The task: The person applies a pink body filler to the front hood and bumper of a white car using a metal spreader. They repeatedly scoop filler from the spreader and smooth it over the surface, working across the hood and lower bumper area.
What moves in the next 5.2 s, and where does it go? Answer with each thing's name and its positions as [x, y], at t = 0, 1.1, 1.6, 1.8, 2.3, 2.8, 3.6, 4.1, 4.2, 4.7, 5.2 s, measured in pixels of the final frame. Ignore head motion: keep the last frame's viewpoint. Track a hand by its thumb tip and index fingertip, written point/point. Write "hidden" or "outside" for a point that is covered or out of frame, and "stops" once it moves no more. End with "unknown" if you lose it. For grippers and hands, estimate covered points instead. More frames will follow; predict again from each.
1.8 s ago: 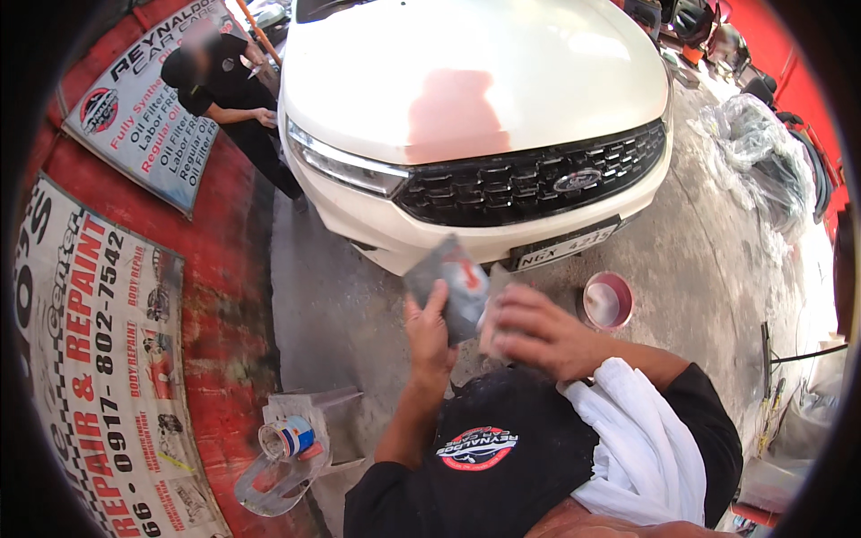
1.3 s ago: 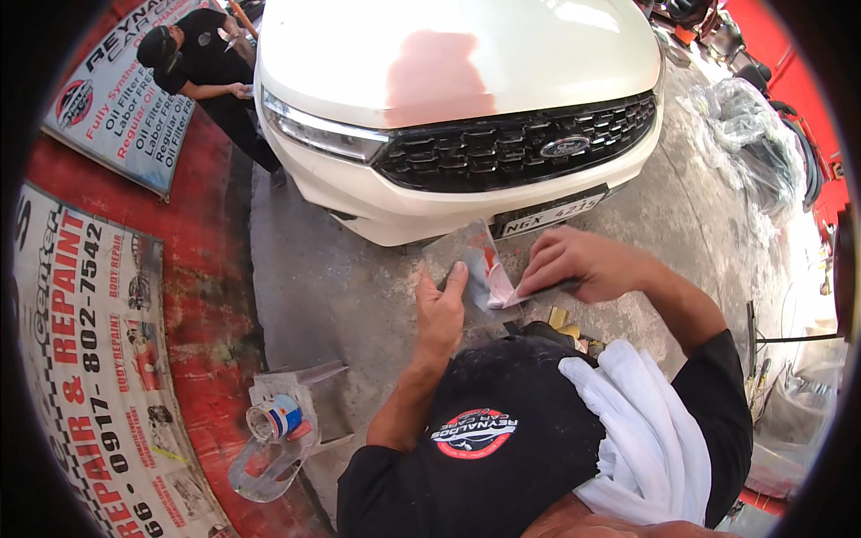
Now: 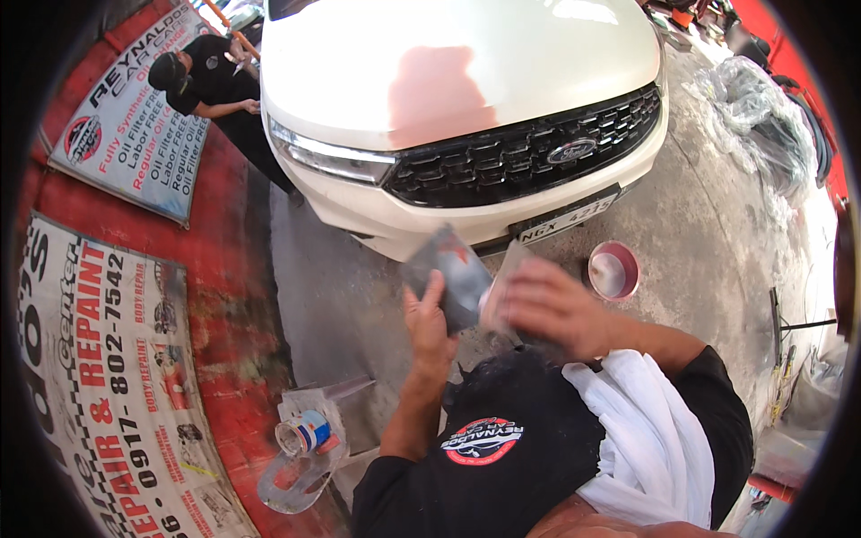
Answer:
metal spreader plate with pink filler: [448, 277] [458, 281] [470, 298] [478, 289] [469, 283] [470, 269] [470, 287] [464, 283] [464, 289] [445, 274] [464, 292]
metal spreader with dark grip: [518, 293] [496, 292] [538, 263] [546, 246] [526, 295] [508, 298] [526, 275] [519, 294] [536, 275] [503, 297] [546, 264]
left hand: [435, 272]/[429, 257] [461, 287]/[443, 257] [451, 284]/[452, 265] [460, 281]/[453, 258] [454, 276]/[455, 259] [475, 272]/[472, 248] [459, 277]/[455, 257] [449, 272]/[456, 257] [442, 276]/[448, 260] [440, 277]/[430, 252] [447, 280]/[449, 260]
right hand: [529, 332]/[497, 312] [516, 327]/[480, 293] [551, 304]/[524, 289] [565, 287]/[524, 267] [544, 338]/[499, 310] [527, 319]/[490, 290] [564, 307]/[511, 294] [538, 327]/[493, 309] [552, 309]/[516, 287] [529, 329]/[482, 305] [553, 296]/[522, 281]

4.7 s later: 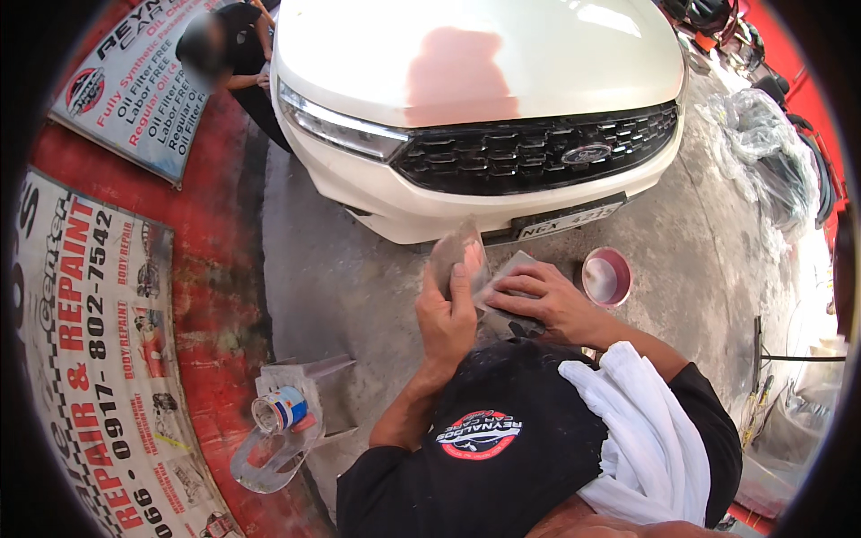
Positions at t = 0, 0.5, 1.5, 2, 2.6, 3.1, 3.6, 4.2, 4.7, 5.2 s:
metal spreader plate with pink filler: [459, 264] [475, 284] [449, 246] [468, 268] [473, 273] [478, 267] [446, 260] [481, 285] [472, 289] [426, 263]
metal spreader with dark grip: [513, 293] [557, 264] [505, 285] [555, 241] [523, 280] [516, 268] [525, 305] [540, 259] [568, 265] [535, 301]
left hand: [454, 266]/[444, 238] [459, 270]/[461, 249] [447, 257]/[439, 231] [449, 259]/[449, 239] [451, 259]/[458, 242] [478, 269]/[479, 245] [421, 253]/[419, 236] [478, 272]/[480, 250] [451, 273]/[458, 254] [421, 269]/[410, 245]
right hand: [534, 328]/[491, 299] [559, 297]/[532, 278] [524, 320]/[482, 295] [557, 275]/[525, 254] [552, 313]/[504, 277] [530, 296]/[498, 263] [534, 350]/[512, 349] [557, 299]/[512, 290] [568, 299]/[535, 272] [555, 329]/[516, 307]

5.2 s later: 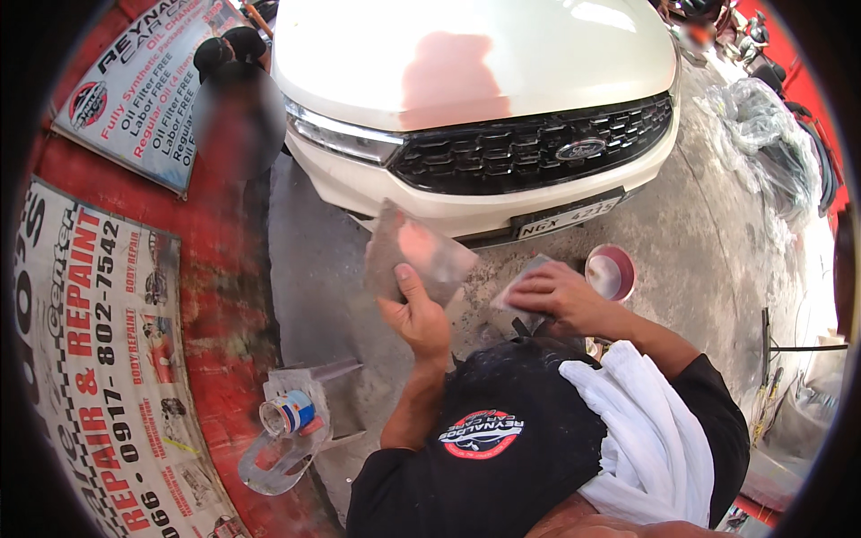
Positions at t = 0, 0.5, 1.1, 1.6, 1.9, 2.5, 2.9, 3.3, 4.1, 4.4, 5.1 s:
metal spreader plate with pink filler: [417, 257] [490, 286] [458, 268] [454, 270] [471, 277] [456, 276] [459, 231] [476, 186] [347, 111] [343, 108] [319, 152]
metal spreader with dark grip: [529, 293] [552, 248] [508, 281] [505, 307] [539, 236] [507, 282] [549, 204] [487, 133] [413, 85] [379, 108] [422, 34]
left hand: [412, 263]/[402, 241] [475, 270]/[482, 254] [460, 267]/[463, 253] [439, 260]/[438, 242] [457, 266]/[455, 247] [441, 265]/[446, 252] [442, 216]/[452, 207] [458, 171]/[469, 167] [331, 106]/[340, 100] [335, 104]/[345, 98] [306, 151]/[310, 147]
right hand: [551, 321]/[509, 299] [558, 275]/[536, 233] [518, 307]/[482, 285] [523, 350]/[498, 346] [560, 269]/[524, 234] [524, 318]/[484, 297] [555, 205]/[553, 177] [499, 138]/[491, 135] [416, 108]/[401, 79] [379, 140]/[351, 116] [432, 37]/[418, 31]

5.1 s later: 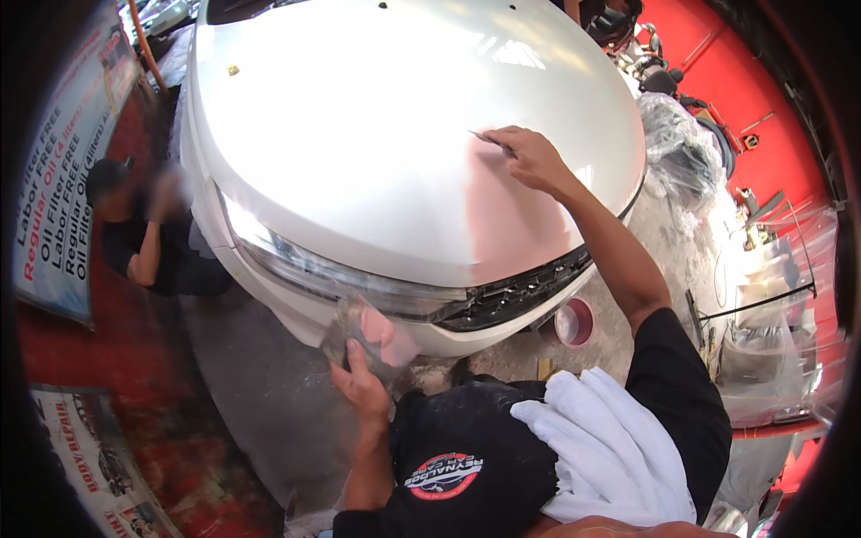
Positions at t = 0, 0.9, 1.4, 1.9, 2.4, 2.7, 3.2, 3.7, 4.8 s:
metal spreader plate with pink filler: [369, 338] [361, 323] [360, 316] [359, 329] [381, 308] [372, 317] [365, 335] [379, 309] [373, 337]
metal spreader with dark grip: [495, 143] [496, 226] [493, 168] [465, 154] [496, 273] [505, 268] [462, 137] [487, 239] [459, 135]
left hand: [350, 343]/[341, 325] [345, 324]/[344, 307] [344, 320]/[344, 301] [343, 330]/[342, 312] [362, 313]/[365, 293] [355, 321]/[356, 302] [349, 333]/[347, 315] [364, 311]/[365, 292] [356, 336]/[355, 318]
right hand: [515, 154]/[486, 134] [491, 250]/[477, 218] [501, 175]/[477, 148] [481, 161]/[455, 149] [489, 304]/[469, 269] [505, 289]/[484, 263] [480, 141]/[452, 124] [484, 265]/[462, 234] [480, 145]/[453, 124]

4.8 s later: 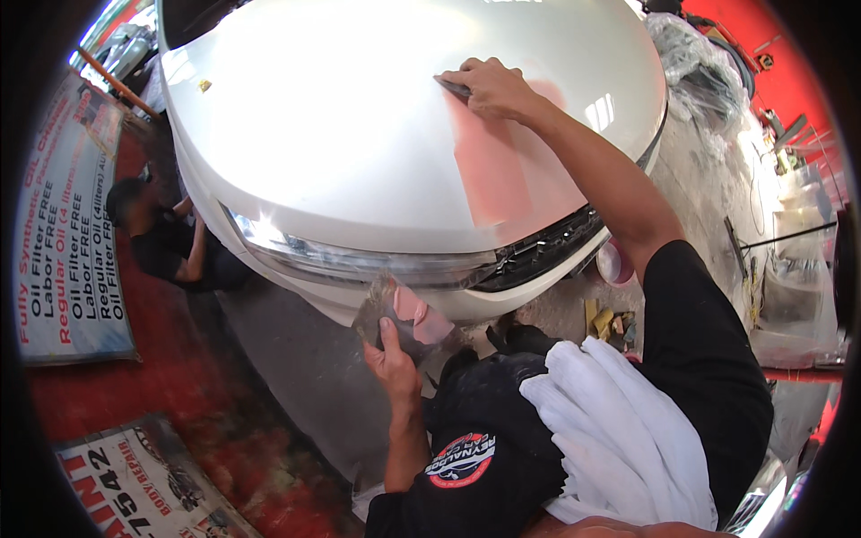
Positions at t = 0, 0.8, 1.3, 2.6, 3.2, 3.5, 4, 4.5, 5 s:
metal spreader plate with pink filler: [402, 319] [424, 298] [497, 284] [512, 282] [513, 261] [517, 258] [496, 283] [502, 258] [518, 250]
metal spreader with dark grip: [455, 89] [542, 239] [590, 255] [520, 70] [595, 174] [607, 176] [530, 72] [589, 158] [600, 135]
left hand: [384, 321]/[381, 302] [406, 297]/[400, 273] [478, 267]/[487, 248] [496, 288]/[483, 272] [498, 261]/[489, 240] [499, 260]/[490, 240] [480, 289]/[465, 272] [486, 264]/[478, 245] [502, 254]/[493, 235]
right hand: [479, 95]/[445, 78] [544, 272]/[521, 244] [583, 295]/[569, 274] [543, 62]/[515, 60] [599, 197]/[584, 171] [611, 196]/[596, 171] [543, 81]/[522, 64] [593, 183]/[579, 151] [604, 149]/[592, 121]

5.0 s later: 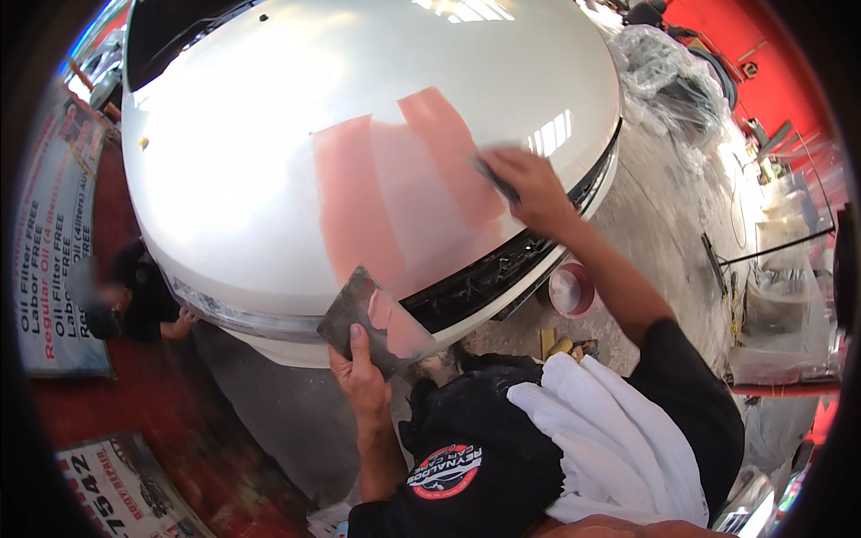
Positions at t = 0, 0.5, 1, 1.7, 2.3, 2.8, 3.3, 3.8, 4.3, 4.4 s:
metal spreader plate with pink filler: [374, 321] [376, 344] [367, 329] [379, 343] [364, 342] [372, 329] [390, 316] [363, 332] [276, 348] [292, 353]
metal spreader with dark grip: [495, 176] [427, 100] [508, 220] [422, 120] [446, 163] [498, 246] [457, 336] [412, 280] [443, 247] [418, 154]
left hand: [354, 327]/[350, 307] [356, 352]/[351, 333] [349, 334]/[348, 311] [361, 347]/[360, 324] [346, 349]/[344, 328] [352, 332]/[351, 309] [372, 312]/[370, 294] [342, 327]/[352, 301] [261, 363]/[249, 343] [277, 364]/[266, 345]
right hand: [502, 192]/[483, 161] [458, 95]/[426, 92] [514, 237]/[497, 213] [454, 121]/[416, 110] [464, 165]/[437, 154] [507, 276]/[479, 245] [466, 362]/[436, 354] [449, 304]/[390, 292] [451, 256]/[403, 239] [440, 159]/[397, 141]

